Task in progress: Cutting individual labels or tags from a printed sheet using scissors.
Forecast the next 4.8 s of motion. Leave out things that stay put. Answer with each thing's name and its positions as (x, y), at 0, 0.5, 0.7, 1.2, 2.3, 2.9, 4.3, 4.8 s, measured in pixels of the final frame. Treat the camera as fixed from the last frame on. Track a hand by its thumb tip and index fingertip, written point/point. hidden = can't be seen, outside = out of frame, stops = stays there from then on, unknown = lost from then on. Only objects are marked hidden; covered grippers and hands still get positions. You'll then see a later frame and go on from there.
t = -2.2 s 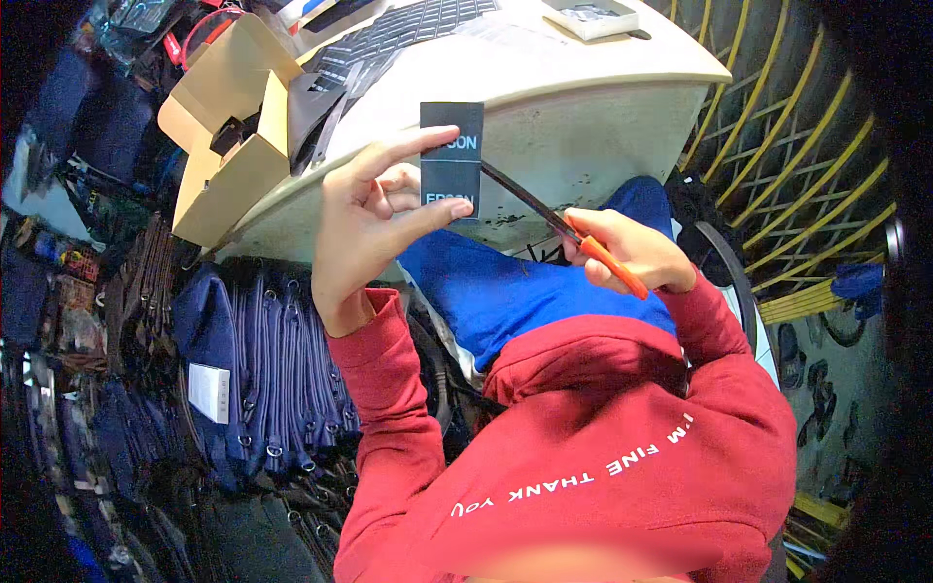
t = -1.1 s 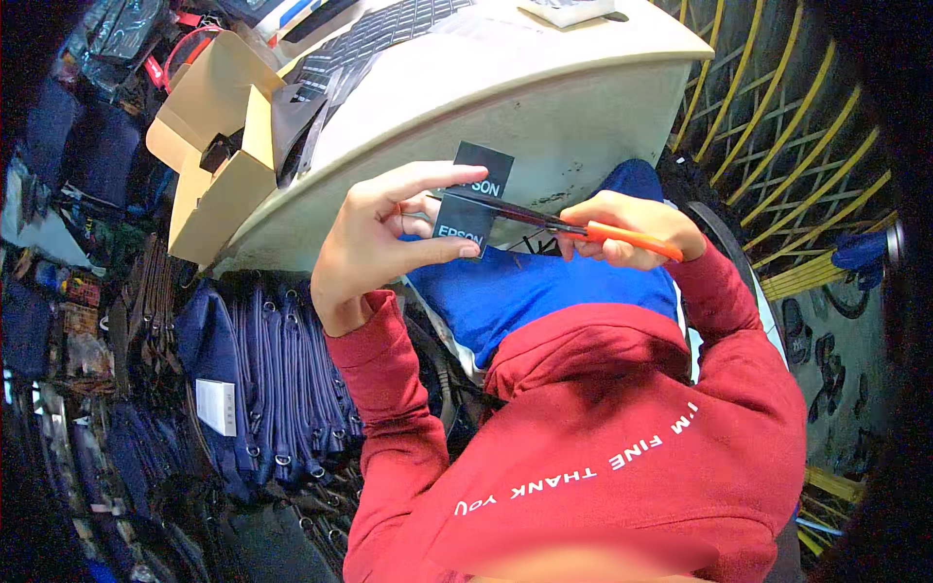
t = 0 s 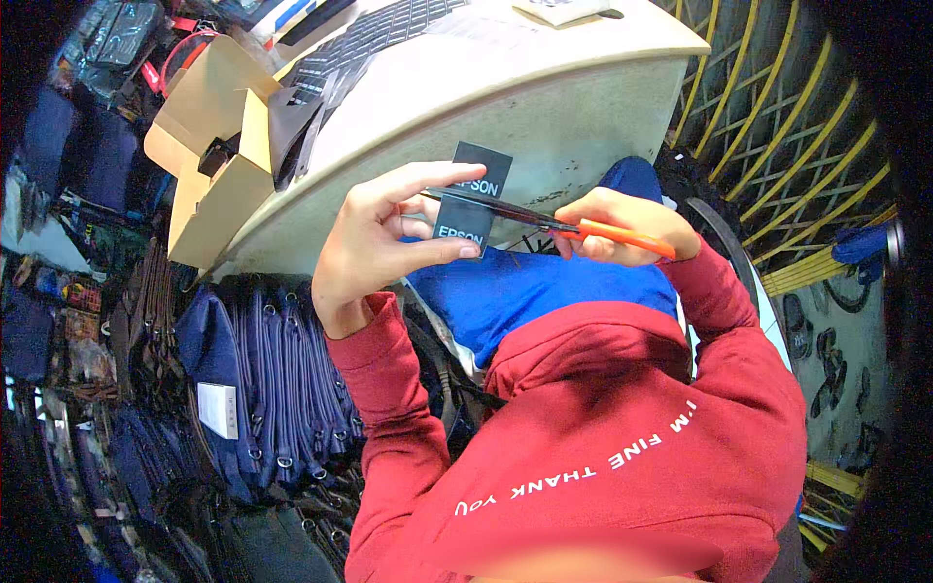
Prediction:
orange-handled scissors: (563, 227) (561, 228) (560, 228) (556, 230) (563, 216) (593, 188) (607, 189) (591, 194)
two-column black EPSON label sheet: (469, 28) (469, 28) (469, 28) (469, 28) (469, 28) (484, 22) (493, 58) (501, 67)
left hand: (459, 254)/(467, 170) (458, 255)/(468, 168) (462, 258)/(473, 165) (460, 253)/(468, 166) (560, 13)/outside (534, 82)/(506, 50) (504, 105)/(512, 115) (520, 110)/(520, 120)
right hand: (573, 253)/(587, 250) (563, 251)/(597, 246) (563, 255)/(590, 248) (558, 256)/(592, 250) (564, 228)/(585, 235) (588, 201)/(602, 215) (611, 209)/(609, 215) (595, 208)/(587, 219)

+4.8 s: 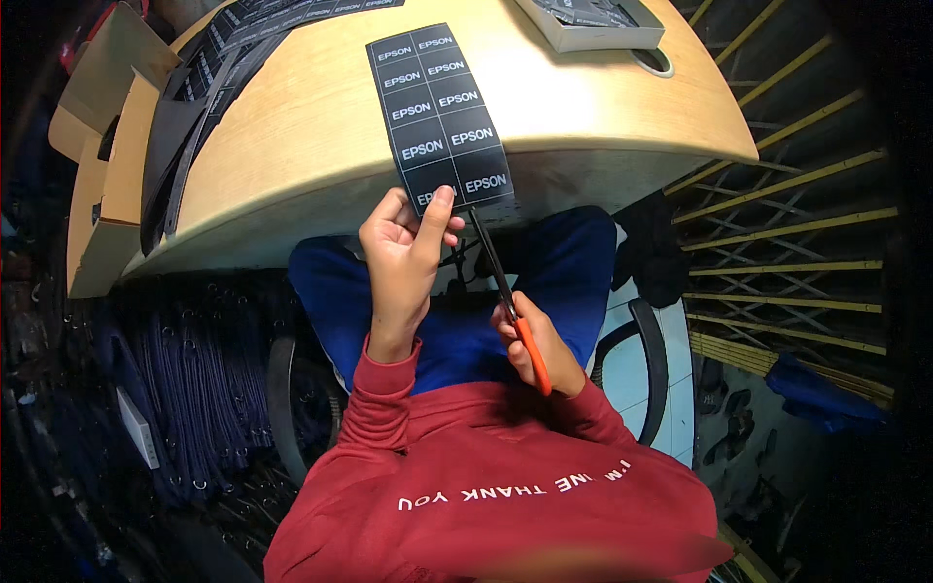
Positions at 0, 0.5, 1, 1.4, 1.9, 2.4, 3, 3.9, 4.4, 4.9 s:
orange-handled scissors: (512, 309) (499, 292) (502, 291) (501, 290) (496, 289) (495, 287) (492, 281) (491, 276) stops
two-column black EPSON label sheet: (439, 117) (444, 126) (443, 133) (449, 132) (453, 130) (454, 129) (460, 134) (470, 147) (469, 149) (458, 149)
left hand: (448, 191)/(445, 202) (461, 212)/(454, 214) (470, 220)/(464, 217) (469, 222)/(463, 214) (469, 223)/(464, 215) (469, 223)/(464, 215) (455, 194)/(453, 208) (460, 212)/(456, 226) (460, 213)/(460, 223) (458, 177)/(460, 182)
right hand: (504, 351)/(501, 324) (488, 328)/(485, 309) (495, 318)/(488, 307) (487, 305)/(488, 314) (478, 303)/(486, 316) (478, 302)/(489, 317) (492, 308)/(483, 313) (475, 292)/(480, 307) stops

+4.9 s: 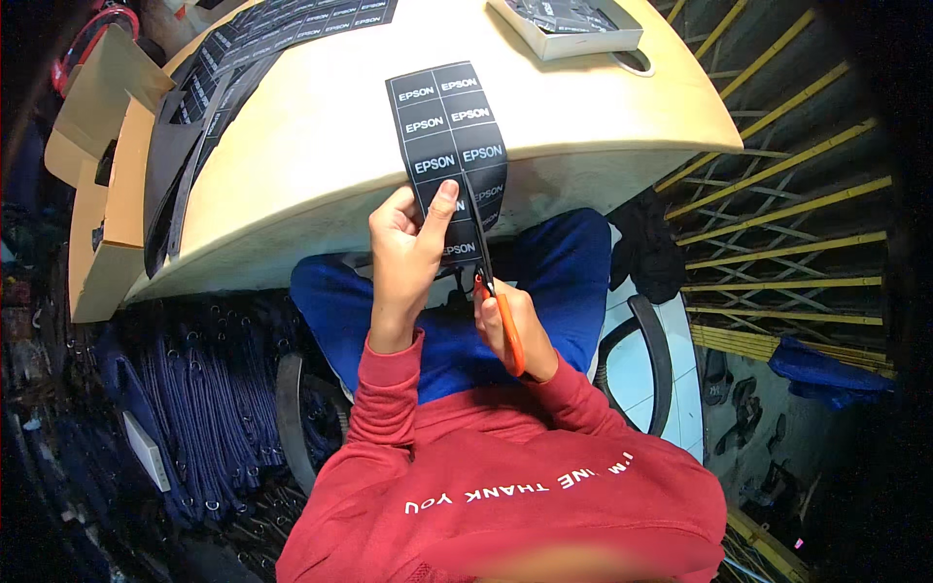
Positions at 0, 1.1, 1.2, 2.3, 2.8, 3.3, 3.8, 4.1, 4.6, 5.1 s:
two-column black EPSON label sheet: (455, 159) (473, 185) (473, 185) (481, 200) (482, 200) (476, 199) (478, 216) stops
left hand: (456, 186)/(458, 191) (472, 210)/(474, 214) (472, 211)/(474, 214) (480, 210)/(480, 224) (484, 212)/(485, 222) (477, 194)/(476, 202) (481, 210)/(482, 214) (479, 214)/(479, 221) (479, 211)/(479, 218) (474, 191)/(477, 194)
right hand: (476, 299)/(487, 313) (478, 293)/(480, 314) (478, 293)/(479, 315) (490, 289)/(471, 293) (491, 285)/(477, 299) (483, 282)/(478, 299) (488, 287)/(471, 286) (485, 282)/(471, 291) (483, 280)/(474, 292) (491, 288)/(475, 292)

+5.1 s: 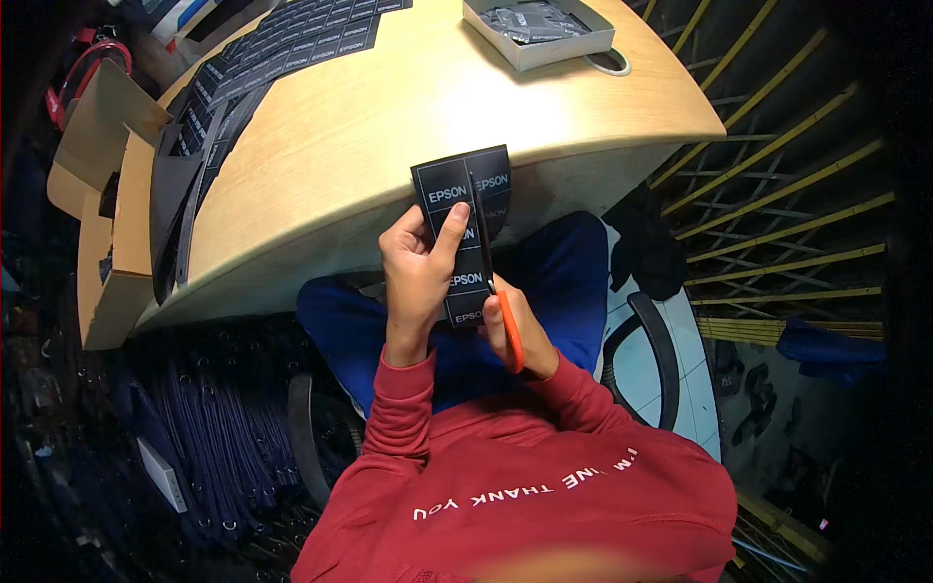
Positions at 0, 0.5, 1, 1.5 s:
left hand: (462, 205)/(466, 208) (468, 222)/(471, 227) (470, 223)/(473, 228) (457, 230)/(430, 174)
right hand: (487, 296)/(474, 302) (485, 292)/(475, 299) (483, 287)/(475, 305) (478, 309)/(488, 316)

